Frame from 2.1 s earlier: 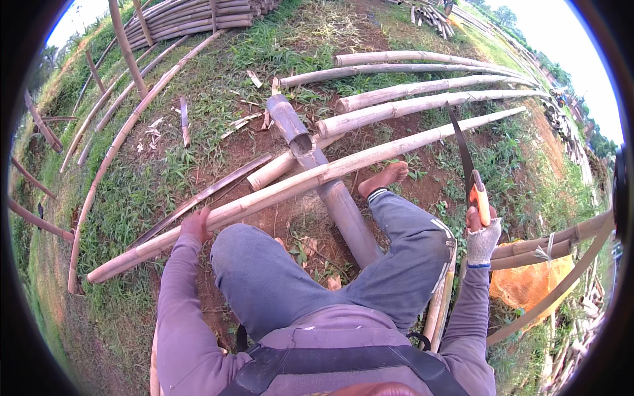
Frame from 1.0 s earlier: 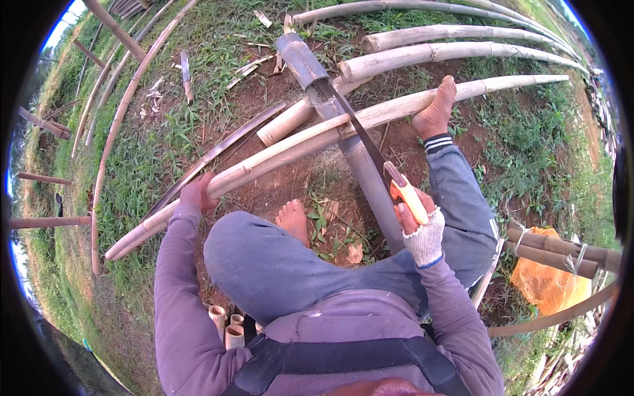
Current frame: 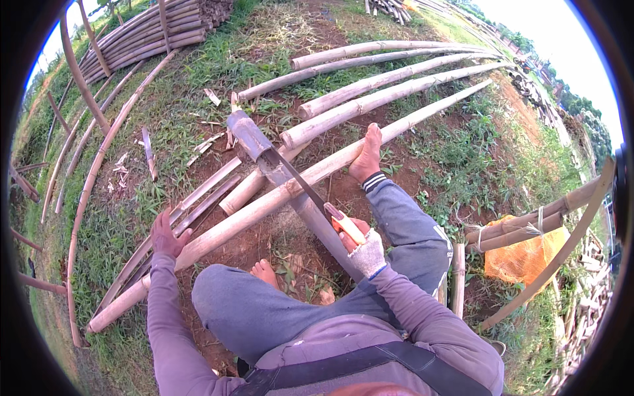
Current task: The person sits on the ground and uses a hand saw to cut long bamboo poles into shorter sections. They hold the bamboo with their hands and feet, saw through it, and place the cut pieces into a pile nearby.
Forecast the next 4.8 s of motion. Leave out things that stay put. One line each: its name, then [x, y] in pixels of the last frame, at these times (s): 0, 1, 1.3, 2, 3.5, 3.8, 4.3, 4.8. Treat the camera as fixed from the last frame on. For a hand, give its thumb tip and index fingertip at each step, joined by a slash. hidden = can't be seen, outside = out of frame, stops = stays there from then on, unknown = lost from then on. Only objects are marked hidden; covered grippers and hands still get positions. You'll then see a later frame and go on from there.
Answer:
hand saw with orange handle: [319, 203] [322, 221] [304, 195] [315, 215] [303, 195] [300, 202] [301, 202] [295, 196]
long pale bamboo pole: [312, 176] [299, 191] [308, 183] [320, 182] [312, 185] stops
thin bamboo measuring stick: [173, 215] [170, 237] stops
left hand: [188, 233]/[167, 209] [224, 254]/[215, 236] [225, 253]/[215, 234] [225, 255]/[215, 237] [227, 254]/[218, 236] [223, 258]/[215, 241] [240, 253]/[229, 232] [236, 253]/[226, 237]
right hand: [342, 236]/[347, 221] [346, 251]/[350, 236] [325, 218]/[328, 208] [332, 241]/[339, 225] [326, 222]/[328, 212] [320, 227]/[323, 211] [322, 225]/[324, 211] [315, 211]/[316, 199]

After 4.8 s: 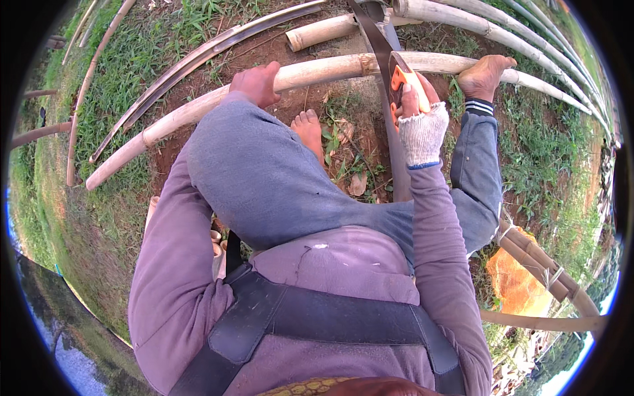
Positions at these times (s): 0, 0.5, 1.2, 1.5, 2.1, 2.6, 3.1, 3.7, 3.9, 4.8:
hand saw with orange handle: [388, 59] [393, 69] [392, 108] [391, 65] [390, 70] [386, 71] [393, 69] [401, 99] [396, 113] [406, 132]
long pale bamboo pole: [411, 61] [417, 65] [397, 58] [415, 63] [412, 62] [407, 59] [415, 64] [415, 65] [401, 63] [420, 59]
right hand: [406, 89]/[410, 77] [409, 104]/[414, 91] [417, 163]/[425, 143] [408, 99]/[414, 87] [406, 110]/[412, 95] [402, 113]/[407, 99] [408, 110]/[410, 98] [419, 153]/[427, 135] [415, 162]/[420, 143] [409, 191]/[418, 186]

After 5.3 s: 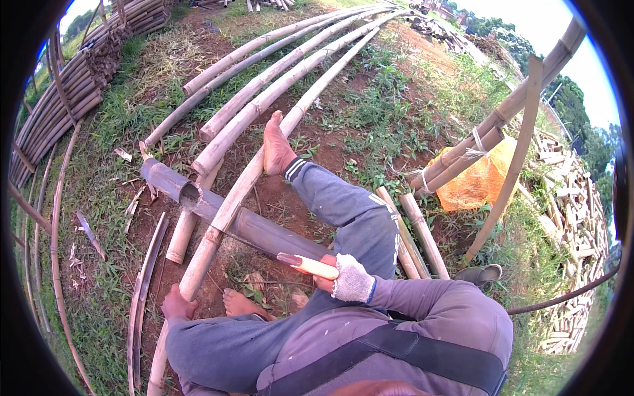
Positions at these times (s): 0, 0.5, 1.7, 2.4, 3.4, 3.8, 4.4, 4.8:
hand saw with orange handle: [272, 255] [286, 258] [224, 224] [246, 244] [245, 247] [227, 235] [239, 242] [225, 245]
long pale bamboo pole: [243, 186] [225, 204] [235, 197] [227, 203] [226, 203] [223, 201] [222, 200] [244, 167]
left hand: [195, 304]/[178, 292] [192, 305]/[177, 292] [197, 300]/[181, 285] [196, 304]/[179, 291] [194, 304]/[178, 293] [194, 303]/[179, 291] [194, 304]/[178, 291] [203, 322]/[188, 309]
right hand: [314, 277]/[316, 271] [319, 277]/[317, 273] [250, 242]/[255, 237] [279, 263]/[280, 257] [279, 268]/[282, 263] [261, 261]/[264, 256] [271, 263]/[273, 258] [258, 274]/[254, 250]

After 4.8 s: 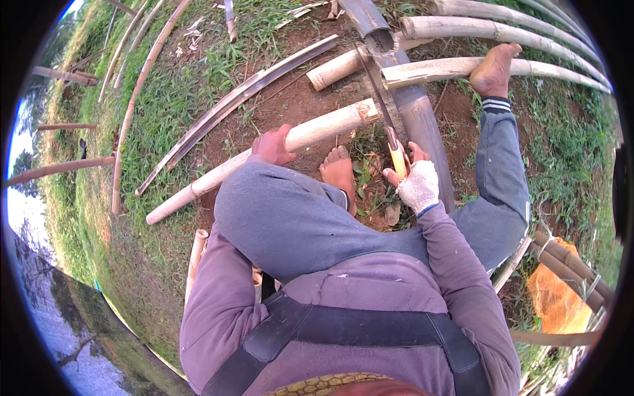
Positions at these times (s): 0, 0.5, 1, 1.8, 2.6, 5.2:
hand saw with orange handle: [384, 114] hidden hidden hidden [370, 132] [370, 132]
short pale bamboo section: [260, 155] [211, 191] [191, 289] [194, 297] [195, 298] hidden
left hand: [293, 156]/[290, 134] [295, 159]/[292, 147] [209, 283]/[197, 264] [206, 273]/[197, 267] [227, 251]/[227, 251] unknown
right hand: [391, 169]/[410, 147] [382, 104]/[380, 97] [415, 113]/[420, 109] [425, 133]/[431, 124] [426, 149]/[431, 138] unknown

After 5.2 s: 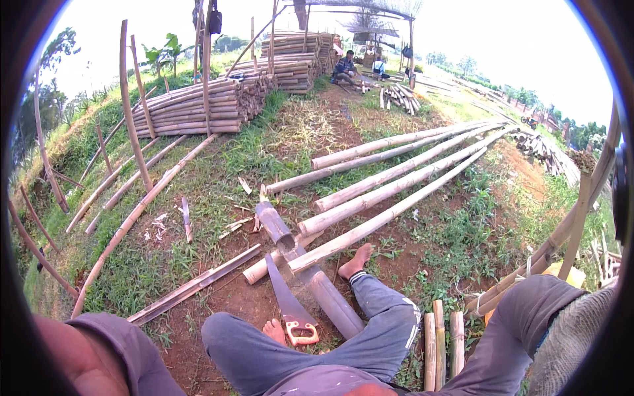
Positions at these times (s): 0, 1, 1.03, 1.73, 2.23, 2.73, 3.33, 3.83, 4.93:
long pale bamboo pole: [388, 216] [388, 216] [388, 216] [388, 216] [388, 216] [388, 216] [388, 216] [352, 228] [248, 296]
left hand: [227, 364]/[179, 285] [211, 313]/[180, 225] [210, 314]/[180, 225] [248, 374]/[234, 292] outside/[239, 352] [162, 338]/[122, 262] [274, 283]/[266, 262] [267, 298]/[259, 283] [202, 293]/[195, 279]

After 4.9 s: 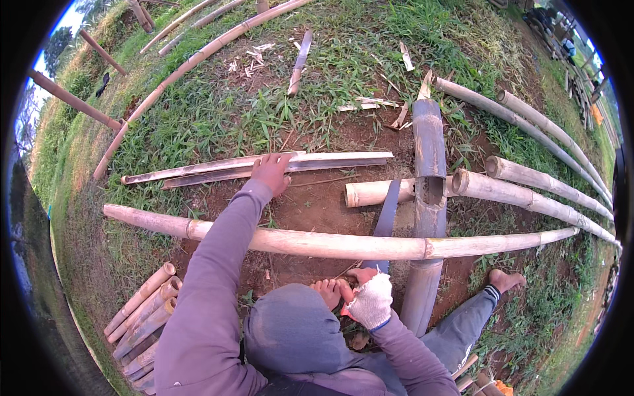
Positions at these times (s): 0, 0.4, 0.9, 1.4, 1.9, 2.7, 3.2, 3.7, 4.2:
long pale bamboo pole: [347, 247] [363, 252] [333, 232] [333, 232] [273, 295] [358, 225] [338, 218] [336, 222] [352, 223]
thin bamboo measuring stick: [253, 160] [257, 163] [276, 175] [229, 212] [227, 224] [308, 162] [242, 163] [217, 207] [264, 204]
left hand: [286, 180]/[287, 156] [280, 170]/[282, 153] [338, 178]/[353, 168] [333, 237]/[354, 228] [286, 287]/[286, 268] [329, 243]/[319, 214] [339, 234]/[333, 204] [337, 230]/[333, 205] [312, 229]/[318, 216]
right hand: [341, 282]/[349, 268] [397, 266]/[404, 240] [386, 214]/[404, 178] [418, 266]/[426, 251] [388, 276]/[389, 261] [453, 284]/[463, 267] [417, 244]/[423, 228] [380, 230]/[383, 217] [383, 221]/[400, 214]

